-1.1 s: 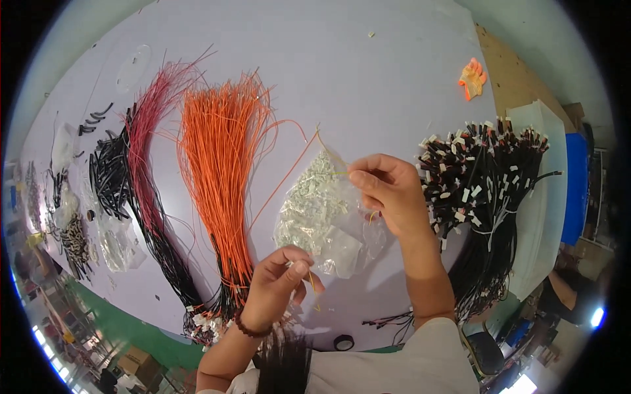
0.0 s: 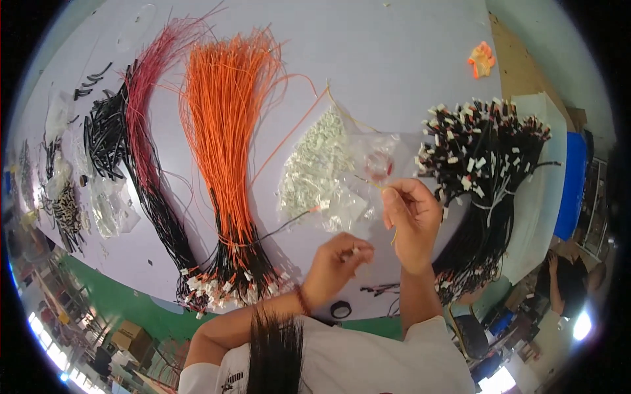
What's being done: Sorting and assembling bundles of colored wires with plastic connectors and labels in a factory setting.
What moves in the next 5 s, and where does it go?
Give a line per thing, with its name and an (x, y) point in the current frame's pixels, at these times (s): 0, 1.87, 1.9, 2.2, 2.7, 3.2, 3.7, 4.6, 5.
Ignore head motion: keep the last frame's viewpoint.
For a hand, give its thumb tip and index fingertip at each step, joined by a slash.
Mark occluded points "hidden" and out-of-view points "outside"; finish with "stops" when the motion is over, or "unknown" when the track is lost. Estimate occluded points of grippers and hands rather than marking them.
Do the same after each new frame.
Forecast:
yellow wire with white connector: (355, 252) outside outside outside outside outside outside (201, 392) (207, 393)
yellow wire: (385, 189) outside outside outside outside outside outside (203, 393) hidden
left hand: (365, 250)/(366, 243) outside outside outside outside outside outside (186, 388)/(188, 381) (204, 390)/(201, 392)
right hand: (388, 193)/(388, 192) outside outside outside outside outside outside outside outside

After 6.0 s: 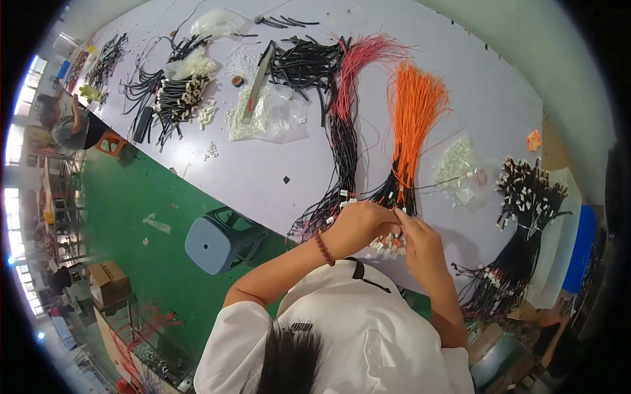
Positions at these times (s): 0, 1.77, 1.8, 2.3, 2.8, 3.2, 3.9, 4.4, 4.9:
yellow wire with white connector: (396, 213) (410, 242) (409, 246) (406, 265) (412, 273) (405, 251) (404, 257) (394, 253) (395, 257)
black sleeve tube: hidden (371, 192) (370, 193) (359, 224) (378, 231) (372, 219) (386, 220) (376, 221) (373, 223)
left hand: (392, 231)/(392, 223) (372, 194)/(384, 191) (371, 198)/(384, 193) (365, 234)/(375, 222) (386, 242)/(392, 230) (392, 239)/(396, 230) (394, 232)/(395, 226) (385, 233)/(387, 226) (383, 237)/(386, 232)
right hand: (408, 234)/(399, 213) (414, 250)/(417, 249) (413, 253)/(416, 252) (415, 270)/(412, 273) (416, 277)/(418, 278) (406, 264)/(407, 252) (403, 264)/(416, 251) (397, 262)/(392, 254) (404, 261)/(399, 256)

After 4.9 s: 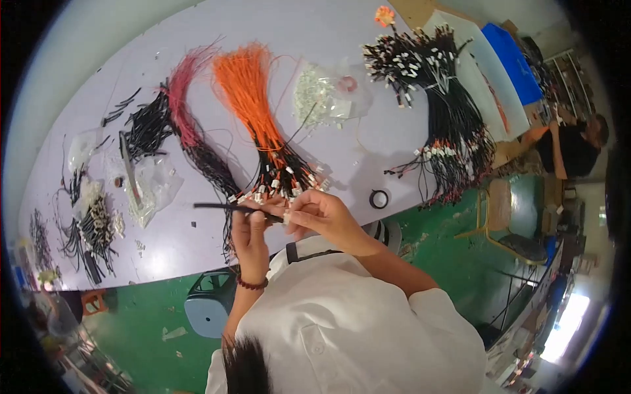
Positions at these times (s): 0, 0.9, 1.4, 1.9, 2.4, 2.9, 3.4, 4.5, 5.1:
yellow wire with white connector: (286, 219) (277, 286) (189, 255) (159, 258) (125, 268) hidden hidden (93, 262) (95, 260)
black sleeve tube: (240, 208) (244, 266) (202, 251) (169, 258) (131, 269) (120, 253) (112, 240) (96, 268) (102, 265)
left hand: (258, 212)/(260, 205) (210, 261)/(209, 251) (187, 259)/(188, 259) (155, 263)/(160, 262) (116, 269)/(122, 268) (113, 250)/(115, 247) (124, 214)/(124, 214) (98, 269)/(92, 262) (92, 263)/(92, 261)
right hand: (295, 217)/(291, 215) (204, 250)/(200, 253) (192, 256)/(195, 257) (159, 261)/(164, 259) (126, 271)/(128, 269) (117, 247)/(119, 248) (108, 227)/(110, 230) (98, 264)/(88, 261) (99, 262)/(96, 259)

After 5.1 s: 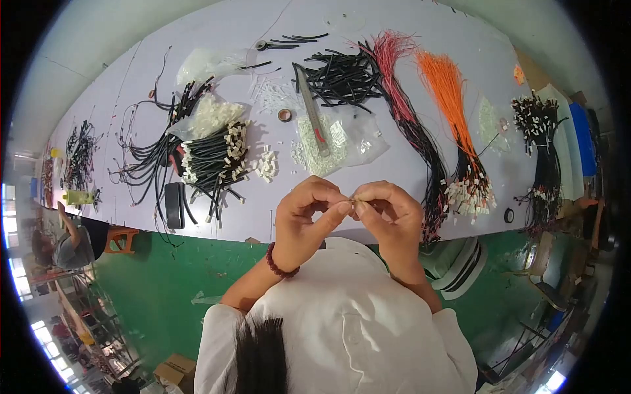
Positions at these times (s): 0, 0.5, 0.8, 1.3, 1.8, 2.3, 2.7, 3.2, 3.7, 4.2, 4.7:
yellow wire with white connector: (353, 202) (357, 206) (353, 217) (349, 221) (349, 221) hidden hidden hidden hidden (351, 217) (344, 217)
black sleeve tube: (380, 212) hidden hidden hidden hidden hidden hidden hidden hidden (378, 231) (369, 229)
white plastic connector: (330, 204) (334, 203) (333, 212) (340, 219) (334, 217) (333, 216) (333, 215) (333, 213) (335, 214) (336, 214) (335, 220)
left hand: (344, 205)/(342, 202) (343, 214)/(339, 192) (335, 217)/(327, 205) (330, 220)/(330, 215) (328, 219)/(336, 208) (315, 222)/(339, 214) (327, 224)/(346, 218) (333, 219)/(338, 211) (336, 221)/(342, 213) (344, 223)/(348, 213) (335, 228)/(336, 219)
right hand: (360, 207)/(359, 200) (366, 214)/(362, 212) (362, 224)/(359, 222) (358, 228)/(358, 226) (354, 227)/(357, 227) (348, 227)/(348, 226) (352, 229)/(350, 227) (349, 225)/(347, 218) (351, 222)/(353, 218) (357, 225)/(361, 208) (345, 226)/(352, 207)

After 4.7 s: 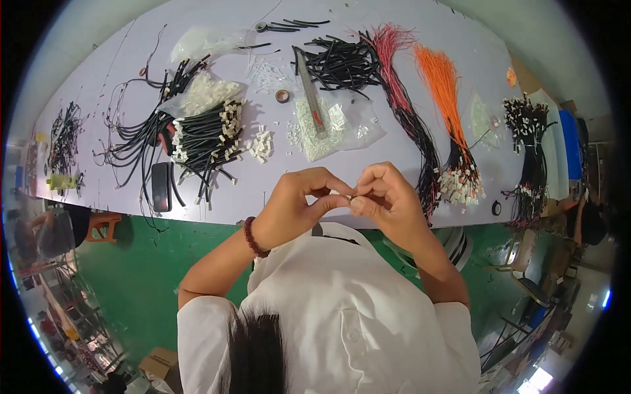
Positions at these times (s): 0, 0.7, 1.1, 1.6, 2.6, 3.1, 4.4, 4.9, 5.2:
yellow wire with white connector: (354, 193) (345, 193) (348, 195) (347, 196) (342, 194) hidden hidden hidden (336, 203)
black sleeve tube: (380, 205) (367, 198) (368, 199) (375, 200) (369, 202) (368, 202) (363, 230) (361, 200) (365, 226)
white plastic connector: (345, 196) (330, 192) (342, 195) (336, 194) (328, 192) (328, 190) (322, 204) (321, 196) (323, 198)
left hand: (345, 204)/(347, 195) (335, 201)/(336, 192) (337, 201)/(340, 192) (337, 200)/(341, 190) (334, 204)/(337, 189) (332, 199)/(338, 191) (325, 208)/(328, 199) stops
right hand: (356, 202)/(362, 183) (355, 196)/(354, 191) (357, 198)/(358, 194) (356, 201)/(360, 198) (351, 202)/(352, 195) (346, 202)/(352, 197) (340, 202)/(339, 204) stops

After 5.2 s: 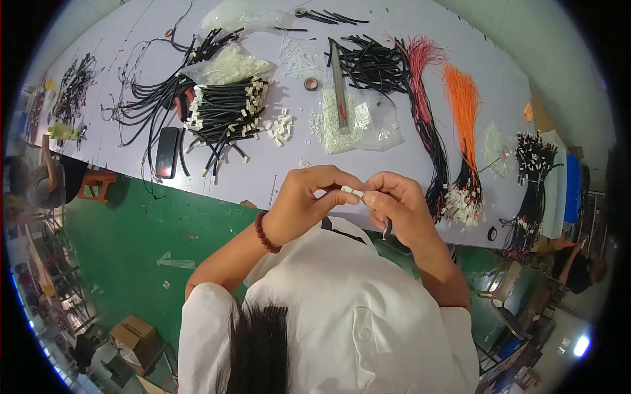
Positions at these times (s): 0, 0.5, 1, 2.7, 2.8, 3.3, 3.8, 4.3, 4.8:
yellow wire with white connector: (363, 198) (358, 185) hidden (357, 173) (356, 171) (354, 171) (356, 173) (359, 175) (361, 176)
black sleeve tube: (387, 226) (387, 194) hidden (363, 189) (361, 189) (351, 189) (363, 181) (375, 174) (390, 177)
white plastic connector: (351, 191) (348, 181) (349, 182) (346, 170) (343, 169) (342, 170) (346, 171) stops
left hand: (351, 198)/(355, 189) (344, 181)/(353, 180) (350, 187)/(357, 180) (343, 175)/(350, 163) (342, 174)/(351, 163) (342, 176)/(349, 163) (348, 178)/(349, 162) stops
right hand: (370, 196)/(367, 199) (371, 194)/(371, 180) (372, 188)/(371, 184) (373, 175)/(374, 169) (372, 176)/(374, 170) (367, 177)/(373, 170) (368, 171)/(372, 169) (370, 184)/(372, 172) (375, 186)/(377, 175)

